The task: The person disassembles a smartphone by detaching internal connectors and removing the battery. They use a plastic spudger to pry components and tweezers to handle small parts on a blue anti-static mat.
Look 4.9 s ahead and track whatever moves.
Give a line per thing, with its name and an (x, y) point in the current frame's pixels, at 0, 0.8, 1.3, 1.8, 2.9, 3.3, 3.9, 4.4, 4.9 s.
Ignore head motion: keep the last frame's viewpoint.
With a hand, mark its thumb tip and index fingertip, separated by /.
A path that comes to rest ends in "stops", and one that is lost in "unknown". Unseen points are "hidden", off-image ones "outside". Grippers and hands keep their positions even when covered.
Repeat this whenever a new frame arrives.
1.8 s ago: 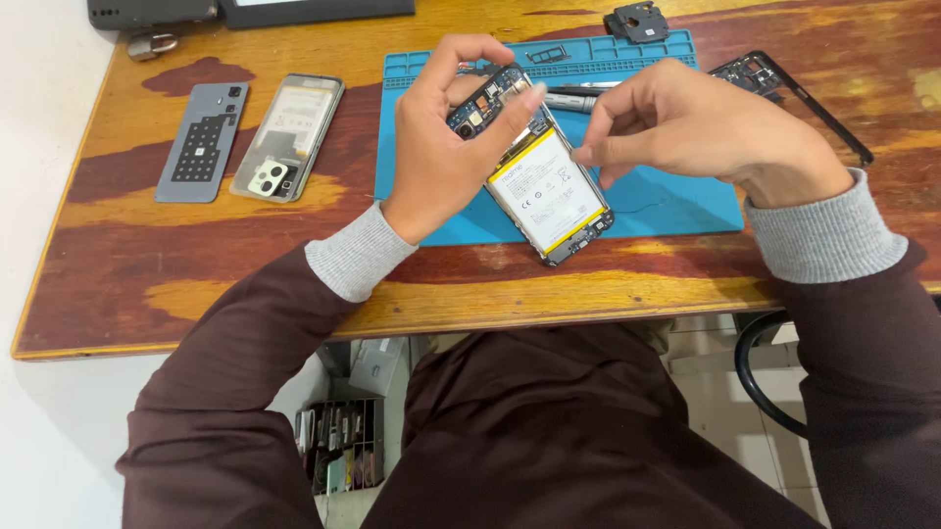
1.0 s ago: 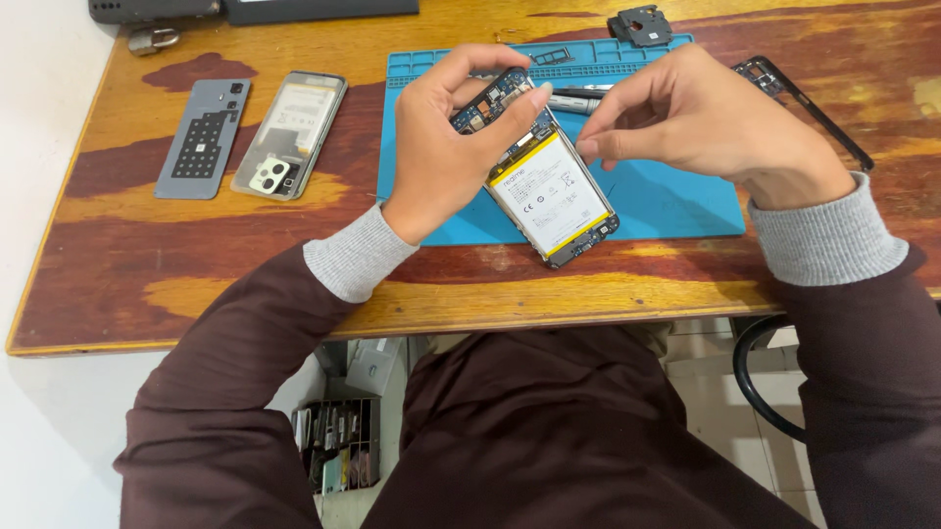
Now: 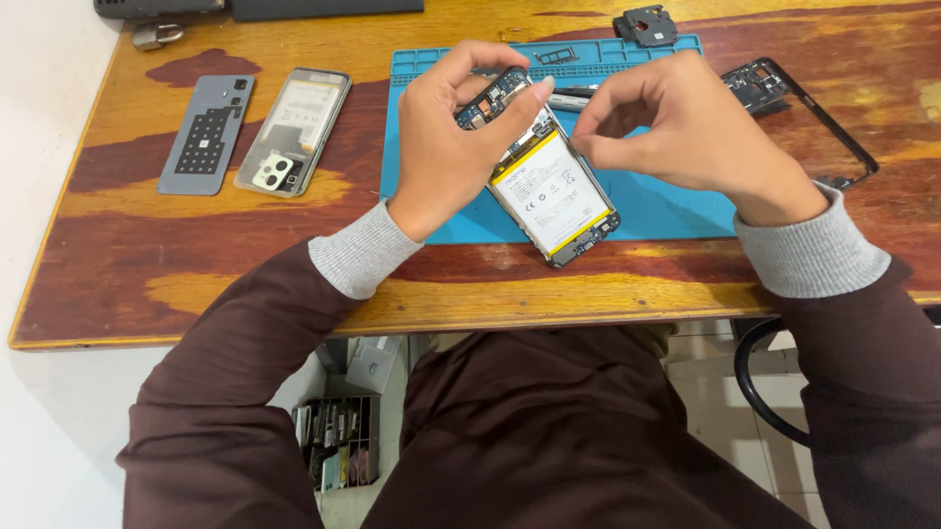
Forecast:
left hand: (541, 95)/(522, 69) (545, 102)/(523, 68) (557, 122)/(529, 62) (542, 109)/(529, 60) (538, 100)/(521, 34) (545, 104)/(533, 65) (547, 102)/(530, 67) (544, 99)/(531, 65) (539, 97)/(526, 66)
right hand: (585, 151)/(578, 142) (586, 146)/(578, 140) (582, 142)/(567, 127) (579, 128)/(572, 123) (569, 138)/(570, 137) (562, 141)/(560, 141) (585, 146)/(568, 138) (598, 178)/(566, 146) (603, 188)/(563, 153)

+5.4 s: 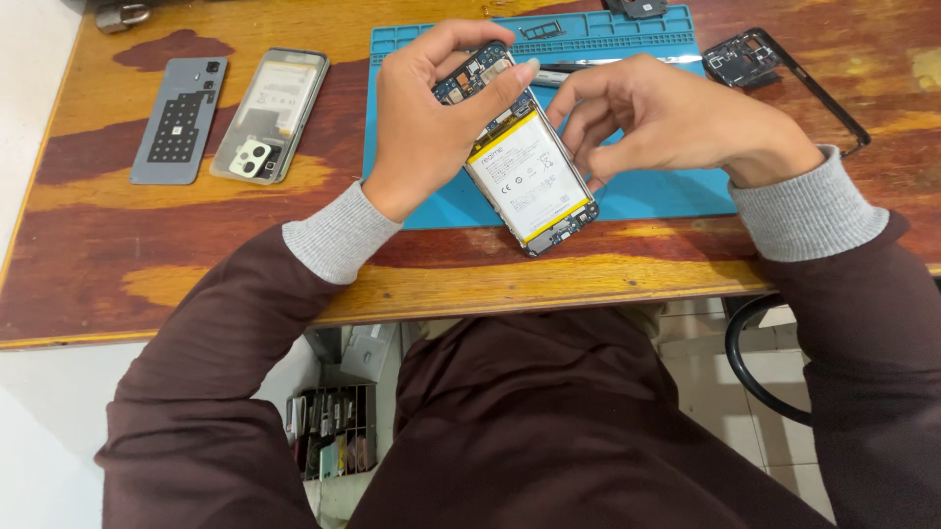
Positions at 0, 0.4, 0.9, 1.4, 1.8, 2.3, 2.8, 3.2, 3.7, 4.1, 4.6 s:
right hand: (589, 176)/(548, 139) (565, 128)/(549, 130) (571, 125)/(552, 127) (586, 185)/(544, 138) (586, 162)/(548, 134) (570, 138)/(548, 127) (583, 165)/(549, 139) (583, 178)/(547, 138) (586, 149)/(547, 134) (580, 146)/(546, 135) (575, 141)/(547, 135)

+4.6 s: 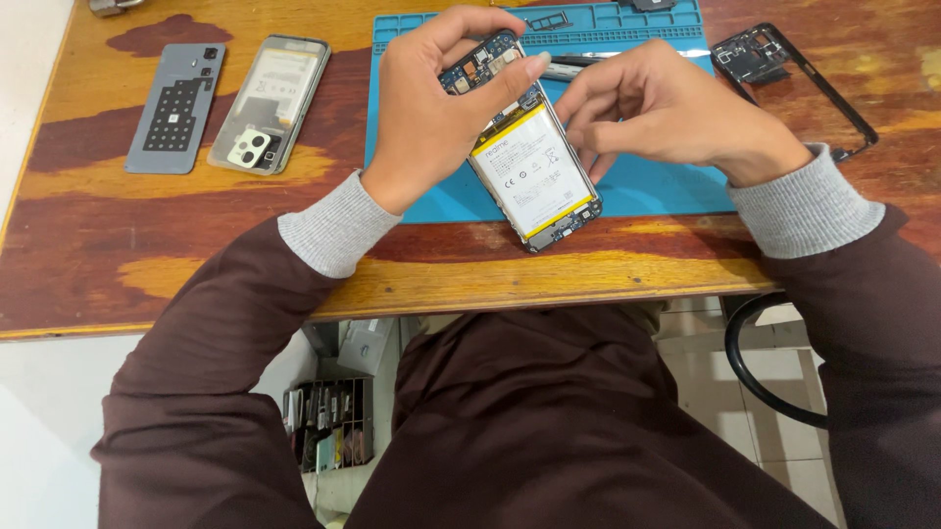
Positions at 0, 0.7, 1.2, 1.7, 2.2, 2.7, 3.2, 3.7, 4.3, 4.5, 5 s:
opened smartphone with exposed battery: (519, 143) (519, 140) (517, 141) (542, 167) stops
left hand: (537, 68)/(519, 32) (536, 66)/(519, 32) (534, 67)/(517, 31) (559, 118)/(551, 38) (559, 126)/(564, 50) (560, 94)/(555, 53) (555, 89)/(554, 50) (556, 90)/(555, 53) (556, 90)/(557, 48) (556, 81)/(553, 47) (549, 76)/(552, 48)
right hand: (580, 135)/(552, 128) (595, 176)/(549, 131) (603, 193)/(539, 131) (585, 108)/(574, 122) (587, 107)/(581, 119) (581, 106)/(581, 117) (580, 97)/(580, 115) stops

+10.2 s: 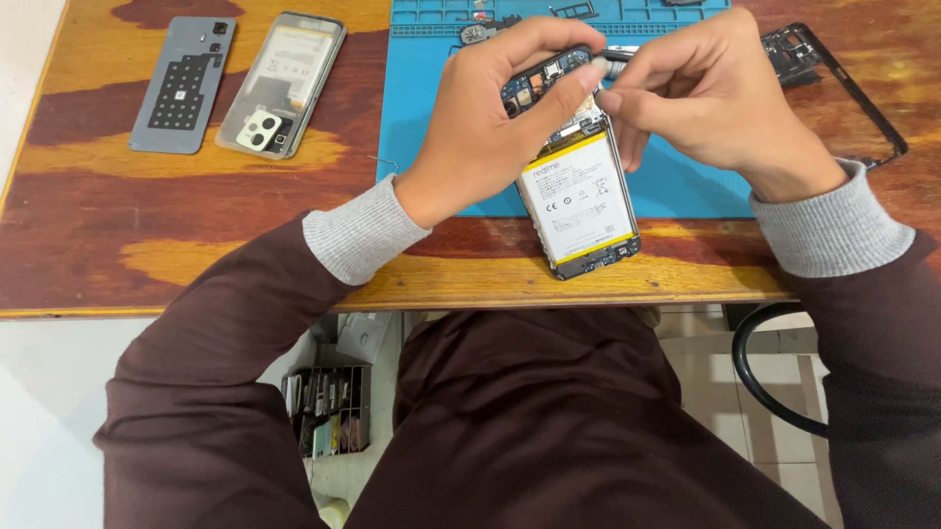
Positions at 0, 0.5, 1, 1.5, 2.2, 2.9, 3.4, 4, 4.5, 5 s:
opened smartphone with exposed battery: (569, 163) (573, 166) (572, 165) (576, 164) (579, 173) (577, 173) (571, 174) (573, 177) stops
left hand: (593, 81)/(598, 45) (590, 84)/(602, 42) (593, 81)/(605, 38) (596, 83)/(604, 38) (602, 96)/(617, 54) (594, 82)/(615, 54) (585, 82)/(601, 28) (586, 108)/(588, 34) (587, 120)/(578, 41) (586, 122)/(579, 52)
right hand: (608, 96)/(611, 116) (612, 99)/(615, 115) (615, 90)/(620, 118) (620, 83)/(628, 120) (629, 83)/(645, 129) (625, 75)/(642, 129) (629, 59)/(630, 67) (614, 76)/(621, 78) (607, 88)/(615, 89) (605, 85)/(617, 93)

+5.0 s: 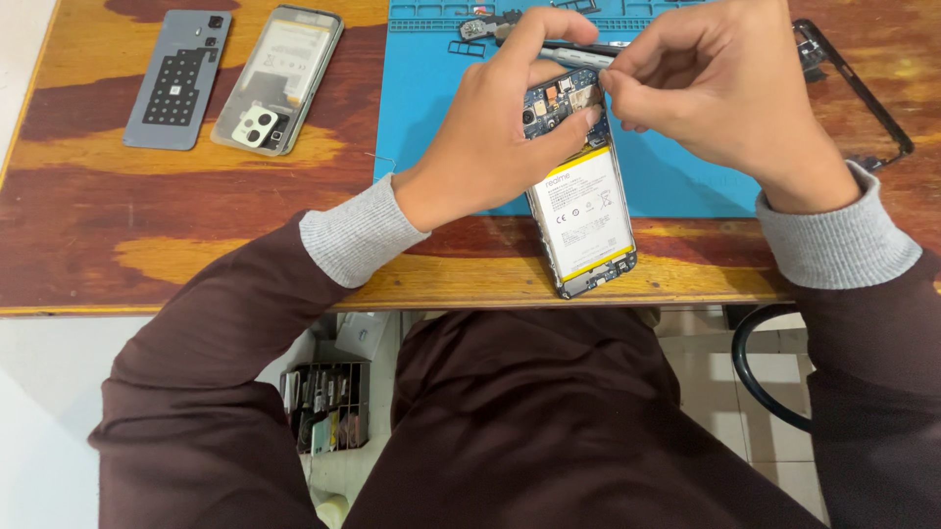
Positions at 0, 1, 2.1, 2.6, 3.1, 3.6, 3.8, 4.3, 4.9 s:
left hand: (589, 119)/(582, 47) (595, 114)/(583, 34) (601, 107)/(599, 25) (593, 109)/(605, 53) (585, 118)/(580, 13) (596, 117)/(586, 31) stops
right hand: (609, 81)/(621, 89) (626, 77)/(619, 76) (631, 77)/(631, 93) (623, 79)/(627, 80) (608, 120)/(606, 90) (617, 95)/(626, 81) (612, 92)/(628, 79) (616, 85)/(632, 83) (616, 81)/(635, 83)

